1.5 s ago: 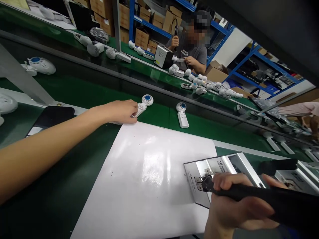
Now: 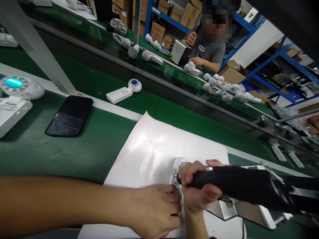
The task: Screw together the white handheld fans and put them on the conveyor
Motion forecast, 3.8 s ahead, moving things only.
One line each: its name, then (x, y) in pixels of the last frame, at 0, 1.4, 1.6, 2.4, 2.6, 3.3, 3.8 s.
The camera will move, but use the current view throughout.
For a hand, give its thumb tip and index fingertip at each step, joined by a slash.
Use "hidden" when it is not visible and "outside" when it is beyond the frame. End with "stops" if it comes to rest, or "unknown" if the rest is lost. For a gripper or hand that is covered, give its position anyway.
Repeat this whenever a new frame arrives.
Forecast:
black electric screwdriver: (242, 185) (248, 193) (244, 189) outside outside outside (226, 227)
white handheld fan: (176, 175) (177, 177) (176, 176) (173, 108) (166, 104) (70, 58) (70, 58)
left hand: (172, 230)/(169, 224) (172, 228)/(170, 221) (172, 230)/(170, 221) (167, 119)/(161, 119) (164, 111)/(156, 111) (179, 168)/(178, 166) (179, 168)/(179, 166)
right hand: (222, 195)/(208, 165) (268, 218)/(232, 173) (248, 199)/(224, 171) outside outside outside (218, 229)/(247, 226)

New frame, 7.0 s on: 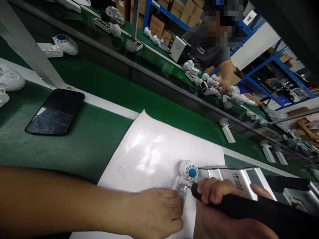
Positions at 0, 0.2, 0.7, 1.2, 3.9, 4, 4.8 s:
black electric screwdriver: (254, 211) (247, 201) (248, 187) (274, 223) outside outside (270, 210)
white handheld fan: (184, 182) (182, 179) (182, 175) (179, 175) (30, 30) stops
white handheld fan: (227, 130) (227, 130) (227, 130) (227, 130) (190, 104) (188, 104) (176, 178)
left hand: (173, 231)/(171, 224) (174, 231)/(172, 225) (177, 223)/(173, 223) (174, 218)/(171, 218) (182, 122)/(183, 115) (185, 122)/(185, 117) (174, 230)/(168, 218)
right hand: outside/(241, 186) outside/(247, 180) (222, 187)/(217, 167) outside/(255, 219) outside/(315, 238) outside/(318, 226) unknown

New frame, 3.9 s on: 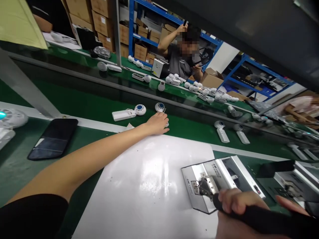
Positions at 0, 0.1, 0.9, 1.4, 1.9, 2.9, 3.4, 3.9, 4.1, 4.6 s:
black electric screwdriver: (264, 219) (263, 211) (218, 182) (195, 166) (208, 187) (222, 200) (221, 205) (239, 201) (248, 200) hidden
white handheld fan: (160, 113) (160, 113) (165, 179) (163, 178) (164, 176) (167, 191) (170, 185) (156, 159) (156, 160) (163, 177)
left hand: (168, 128)/(168, 122) (171, 128)/(170, 123) (166, 229)/(161, 220) (163, 231)/(160, 224) (167, 218)/(157, 205) (155, 204)/(167, 187) (157, 193)/(168, 181) (154, 174)/(151, 173) (139, 193)/(140, 184) (157, 222)/(155, 219)
right hand: (295, 235)/(265, 201) (274, 227)/(261, 188) unknown

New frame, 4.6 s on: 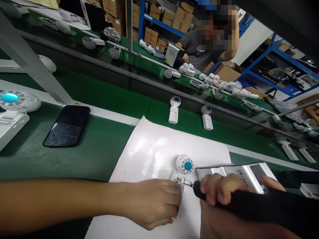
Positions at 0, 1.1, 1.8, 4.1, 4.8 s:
black electric screwdriver: hidden (294, 226) (248, 180) outside (259, 208)
white handheld fan: (181, 178) (177, 178) (178, 177) (165, 112) (165, 112)
white handheld fan: (174, 110) (174, 110) (174, 110) (146, 120) (174, 171)
white handheld fan: (207, 117) (207, 117) (207, 117) (161, 125) (189, 182)
left hand: (173, 223)/(170, 219) (174, 223)/(174, 220) (172, 224)/(170, 219) (147, 143)/(148, 141) (180, 218)/(171, 213)

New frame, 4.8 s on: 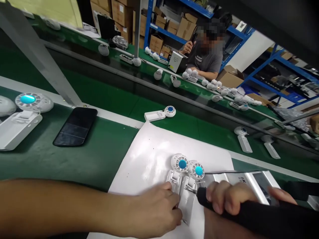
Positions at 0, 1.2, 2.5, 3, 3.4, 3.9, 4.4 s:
black electric screwdriver: (259, 214) hidden outside (310, 236) (270, 202) (247, 187) outside
white handheld fan: (176, 175) (173, 177) (165, 141) (152, 104) stops
white handheld fan: (191, 187) (189, 192) (189, 192) (189, 192) (191, 186) (188, 183) (188, 197)
left hand: (181, 224)/(172, 219) (169, 222)/(170, 221) (159, 168)/(171, 159) (171, 138)/(171, 137) (184, 233)/(185, 225) (182, 231)/(179, 230) (188, 157)/(189, 149)

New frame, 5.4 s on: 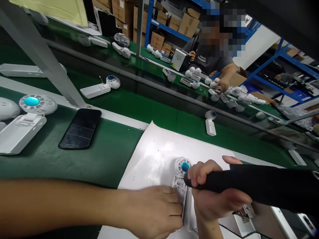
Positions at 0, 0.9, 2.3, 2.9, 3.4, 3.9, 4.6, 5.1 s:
black electric screwdriver: (252, 185) outside (253, 183) (296, 223) outside outside (241, 166) (234, 168)
white handheld fan: (180, 179) (183, 182) (181, 180) (188, 120) (182, 114) stops
white handheld fan: (210, 123) (210, 123) (210, 123) (210, 123) (177, 106) (182, 160) (178, 175) (178, 175)
left hand: (176, 235)/(172, 226) (175, 232)/(173, 228) (176, 230)/(174, 226) (181, 135)/(181, 135) (156, 114)/(153, 113) (177, 192)/(175, 192) (174, 225)/(174, 218) (173, 225)/(174, 217)
right hand: (268, 211)/(226, 160) outside (235, 188)/(224, 170) unknown

